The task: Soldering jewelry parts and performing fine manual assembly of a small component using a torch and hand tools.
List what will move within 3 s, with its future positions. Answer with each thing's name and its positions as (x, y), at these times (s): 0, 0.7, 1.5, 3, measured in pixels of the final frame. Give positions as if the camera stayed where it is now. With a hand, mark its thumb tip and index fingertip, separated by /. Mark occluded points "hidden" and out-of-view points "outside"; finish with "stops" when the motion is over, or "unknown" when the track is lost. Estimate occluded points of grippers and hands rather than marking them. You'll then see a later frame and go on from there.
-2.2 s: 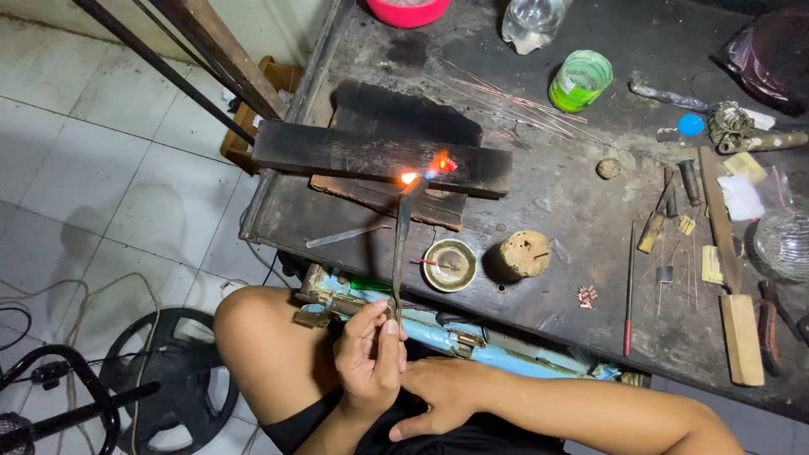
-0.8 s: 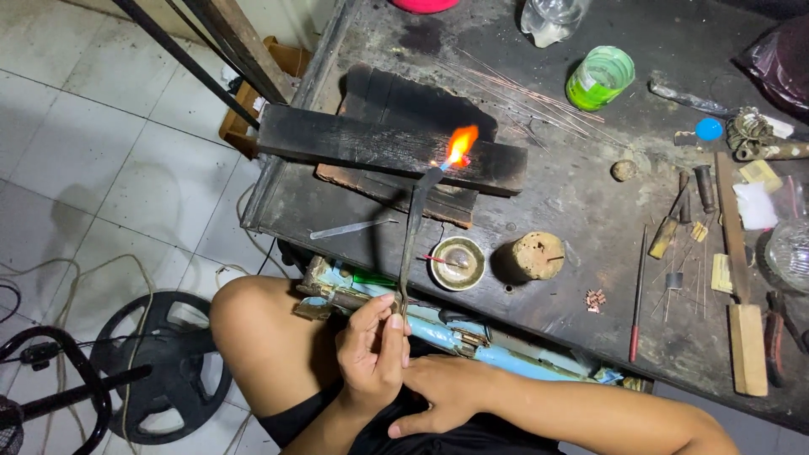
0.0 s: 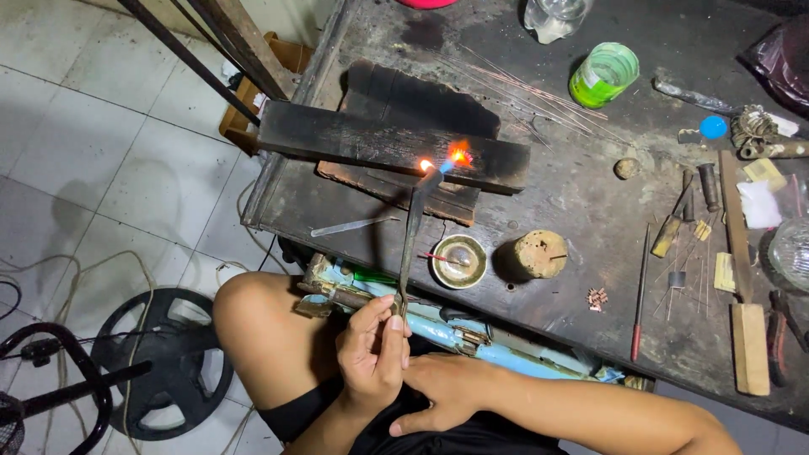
slim metal gas torch: (408, 249) (410, 249) (411, 243) (415, 233)
left hand: (398, 326)/(391, 298) (401, 323)/(392, 296) (401, 318)/(394, 292) (402, 307)/(397, 277)
right hand: (400, 431)/(404, 390) (400, 430)/(403, 391) (409, 418)/(412, 397) (407, 404)/(433, 400)

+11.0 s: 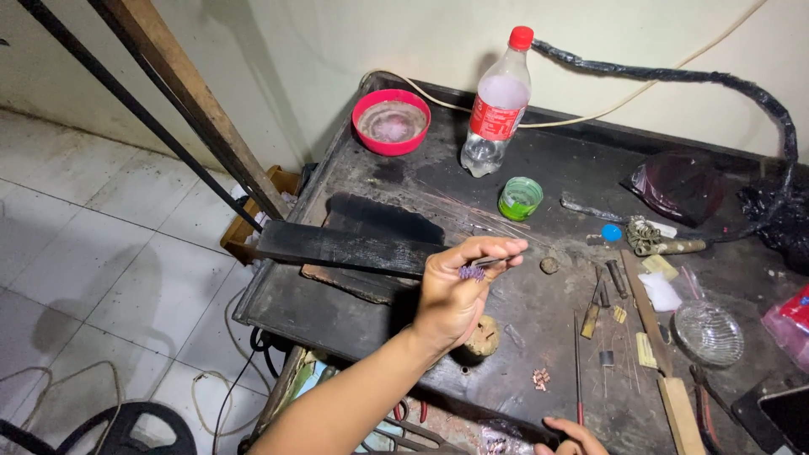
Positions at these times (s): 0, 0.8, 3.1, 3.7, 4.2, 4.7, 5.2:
metal tweezers: (487, 262) (597, 275) hidden hidden hidden hidden hidden
small beaded copper jewelry piece: (471, 272) (578, 280) hidden hidden hidden hidden hidden
left hand: (498, 274)/(502, 257) (600, 288)/(620, 273) (374, 123)/(375, 112) (358, 187)/(354, 196) (328, 185)/(330, 186) (301, 193)/(316, 188) (320, 207)/(330, 194)

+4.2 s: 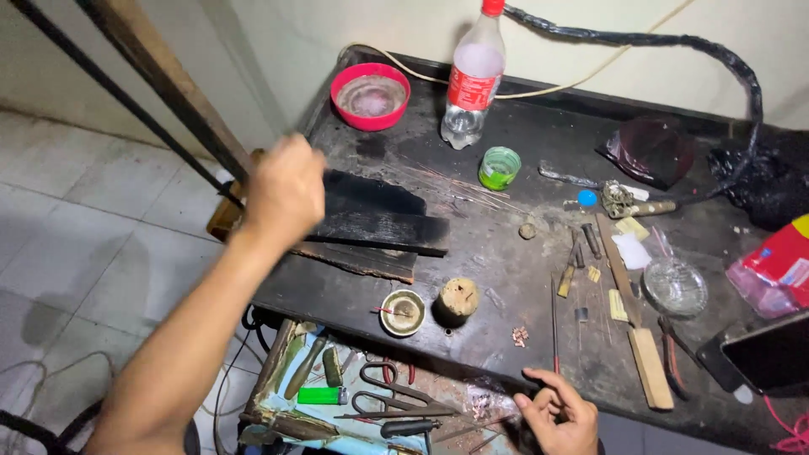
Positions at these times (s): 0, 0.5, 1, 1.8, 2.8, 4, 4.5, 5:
metal tweezers: hidden hidden hidden (345, 195) (463, 303) (323, 278) stops
small beaded copper jewelry piece: hidden hidden hidden (368, 188) (507, 297) (516, 329) (506, 339) (498, 341)
left hand: (312, 155)/(314, 156) (286, 163)/(300, 157) (305, 176)/(314, 162) (330, 187)/(336, 188) (447, 314)/(458, 306) (499, 335)/(509, 319) (497, 342)/(500, 331) (477, 340)/(481, 343)
right hand: (521, 404)/(529, 376) (519, 405)/(527, 379) (519, 400)/(527, 373) (519, 392)/(526, 368) (502, 327)/(527, 291) (514, 345)/(527, 326) (505, 355)/(510, 340) (496, 354)/(503, 337)

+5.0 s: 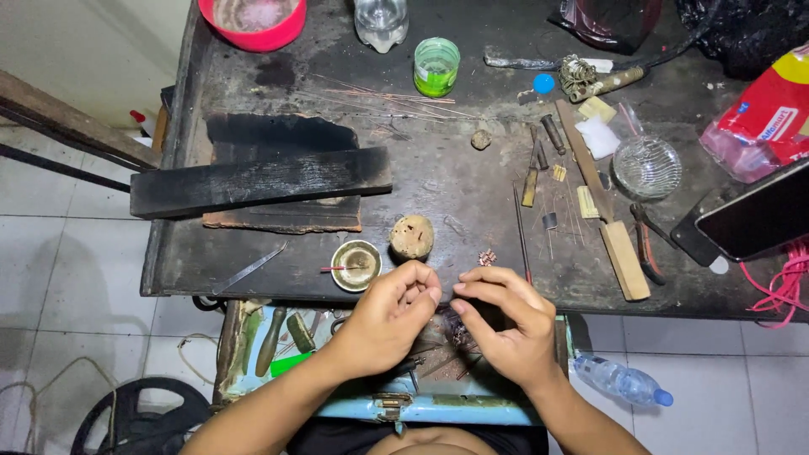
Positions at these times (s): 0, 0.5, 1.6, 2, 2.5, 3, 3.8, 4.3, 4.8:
small beaded copper jewelry piece: (456, 294) (449, 299) (462, 281) (451, 287) (445, 295) (440, 303) (468, 284) (444, 282) (400, 320)
left hand: (433, 298)/(439, 300) (439, 305)/(442, 305) (430, 286)/(428, 284) (431, 293)/(435, 288) (437, 299)/(438, 302) (428, 310)/(433, 307) (415, 292)/(420, 278) (414, 317)/(418, 302) (414, 343)/(421, 337)
right hand: (457, 308)/(461, 289) (451, 306)/(455, 296) (465, 284)/(466, 276) (452, 291)/(456, 282) (448, 298)/(449, 293) (443, 311)/(444, 299) (470, 294)/(479, 272) (448, 302)/(460, 290) (406, 342)/(410, 309)

